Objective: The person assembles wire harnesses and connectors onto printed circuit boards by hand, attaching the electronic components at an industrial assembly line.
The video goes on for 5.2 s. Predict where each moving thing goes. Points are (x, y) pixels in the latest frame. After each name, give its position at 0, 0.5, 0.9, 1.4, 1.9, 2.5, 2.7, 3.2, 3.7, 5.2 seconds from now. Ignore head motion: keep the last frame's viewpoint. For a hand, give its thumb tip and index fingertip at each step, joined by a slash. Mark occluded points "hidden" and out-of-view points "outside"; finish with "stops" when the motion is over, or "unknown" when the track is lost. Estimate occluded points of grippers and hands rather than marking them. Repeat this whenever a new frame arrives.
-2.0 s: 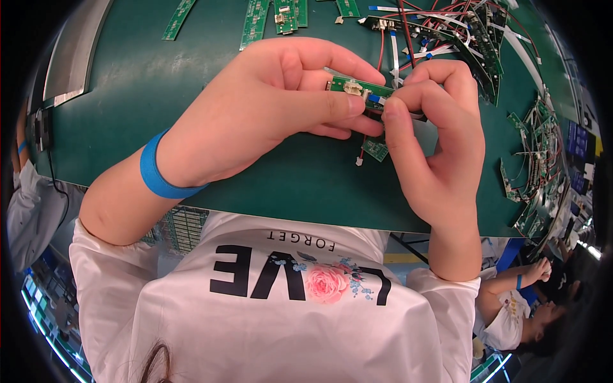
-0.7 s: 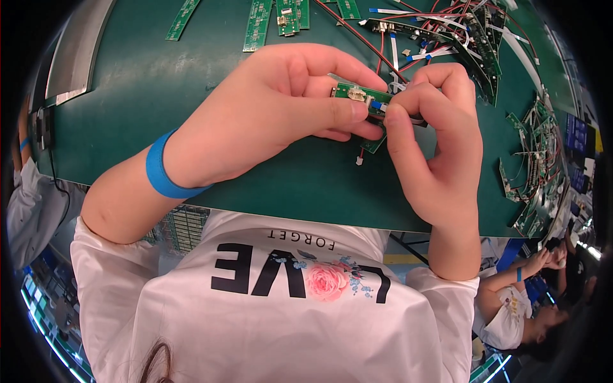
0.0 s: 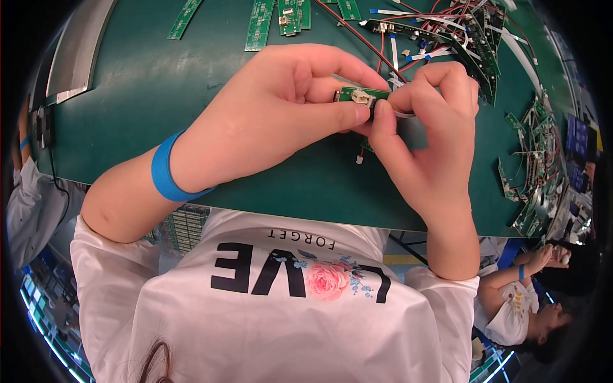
narrow green circuit board: (377, 101) (388, 104) (388, 108) (382, 104) (393, 104) (343, 39) (348, 33) (360, 52) (368, 60) hidden
circuit board with ribbon cable and red wires: (372, 142) (378, 139) (380, 150) (383, 143) (386, 143) (415, 106) (414, 116) (391, 127) hidden hidden
left hand: (360, 113)/(379, 90) (360, 107)/(380, 90) (362, 116)/(388, 80) (355, 108)/(371, 91) (363, 108)/(384, 82) (328, 31)/(357, 11) (325, 44)/(357, 24) (339, 78)/(375, 20) (319, 75)/(371, 26) (309, 20)/outside
right hand: (386, 107)/(395, 106) (392, 106)/(413, 101) (389, 121)/(407, 117) (378, 114)/(400, 114) (458, 55)/(417, 36) (485, 76)/(446, 59) (412, 70)/(414, 64) (384, 72)/(403, 65) (378, 84)/(396, 68) (571, 139)/(578, 139)

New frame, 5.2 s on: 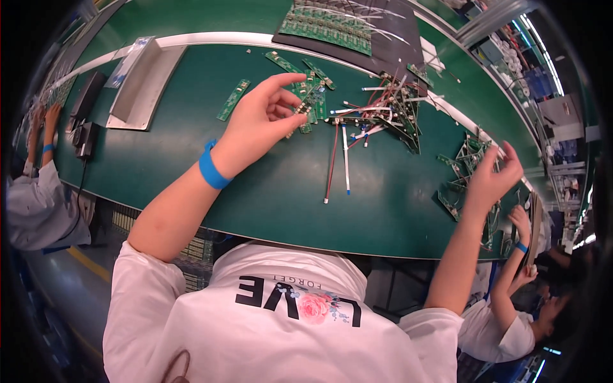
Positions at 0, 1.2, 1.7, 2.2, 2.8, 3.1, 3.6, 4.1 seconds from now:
narrow green circuit board: (310, 100) (351, 190) (317, 210) (321, 89) (304, 65) (311, 75) (337, 149) (339, 153)
circuit board with ribbon cable and red wires: (351, 122) (351, 122) (351, 122) (350, 119) (348, 157) (362, 162) (358, 166) (351, 153)
left hand: (301, 121)/(304, 83) (315, 182)/(334, 172) (305, 216)/(315, 212) (303, 121)/(304, 88) (287, 97)/(291, 76) (295, 109)/(298, 87) (321, 159)/(332, 144) (322, 157)/(334, 146)
right hand: (489, 146)/(498, 143) (342, 181)/(335, 194) (339, 205)/(336, 219) (355, 150)/(341, 139) (374, 137)/(365, 111) (399, 152)/(382, 158) (363, 156)/(358, 149) (355, 167)/(361, 158)

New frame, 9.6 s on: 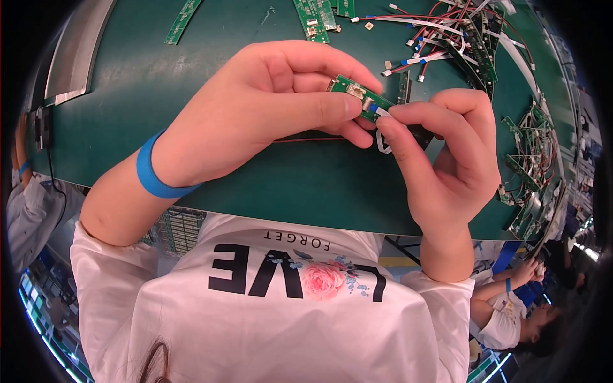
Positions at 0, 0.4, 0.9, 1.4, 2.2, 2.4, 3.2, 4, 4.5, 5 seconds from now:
narrow green circuit board: (379, 108) (374, 104) (335, 82) (329, 42) outside outside (302, 3) outside outside (336, 47)
circuit board with ribbon cable and red wires: (402, 105) (400, 104) (396, 112) (372, 133) (368, 107) (368, 107) (338, 122) (328, 93) (323, 125) hidden
left hand: (347, 103)/(373, 88) (348, 99)/(373, 81) (331, 78)/(341, 60) (324, 74)/(352, 48) (295, 16)/outside (291, 10)/outside (293, 19)/outside (259, 13)/outside (282, 10)/outside (314, 73)/(346, 10)
right hand: (387, 125)/(397, 109) (381, 122)/(391, 108) (417, 100)/(429, 75) (352, 148)/(355, 98) (257, 143)/(251, 121) (251, 113)/(249, 98) (339, 126)/(364, 97) (311, 40)/(311, 37) (458, 43)/(408, 12) (369, 71)/(361, 58)

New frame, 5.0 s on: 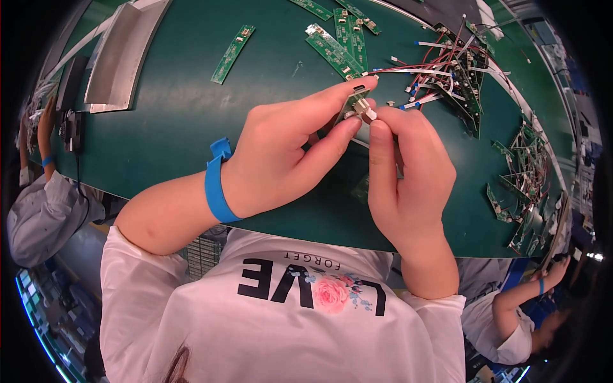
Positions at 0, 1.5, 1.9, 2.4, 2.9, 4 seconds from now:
narrow green circuit board: (354, 103) (474, 186) hidden hidden hidden hidden
narrow green circuit board: (335, 53) (335, 53) (361, 84) (351, 99) (372, 119) (381, 195)
left hand: (338, 122)/(361, 76) (316, 85)/(333, 51) (336, 91)/(345, 72) (330, 79)/(346, 58) (353, 122)/(362, 101) (339, 201)/(363, 195)
right hand: (377, 123)/(372, 114) (532, 158)/(525, 149) (552, 156)/(560, 160) (362, 122)/(373, 103) (409, 117)/(391, 104) (386, 177)/(362, 186)

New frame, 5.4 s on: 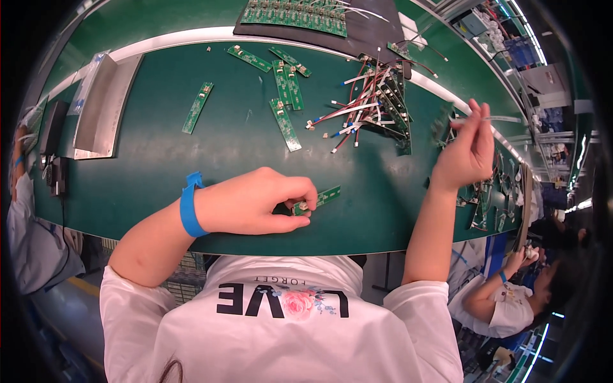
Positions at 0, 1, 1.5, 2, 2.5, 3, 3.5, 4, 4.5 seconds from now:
narrow green circuit board: (317, 200) (314, 169) (314, 164) (314, 165) (313, 165) (314, 165) (314, 164) (308, 156) (298, 135)
circuit board with ribbon cable and red wires: (443, 125) (329, 157) (323, 172) (324, 173) (323, 173) (324, 173) (323, 174) (321, 179) (314, 173)
left hand: (304, 221)/(307, 209) (300, 183)/(306, 165) (299, 178)/(309, 158) unknown
right hand: (470, 110)/(472, 101) (332, 165)/(342, 163) (335, 164)/(343, 163) (337, 161)/(344, 162) (338, 162)/(343, 165) (337, 162)/(342, 165) (330, 163)/(337, 162) (339, 154)/(346, 146) (364, 186)/(362, 168)

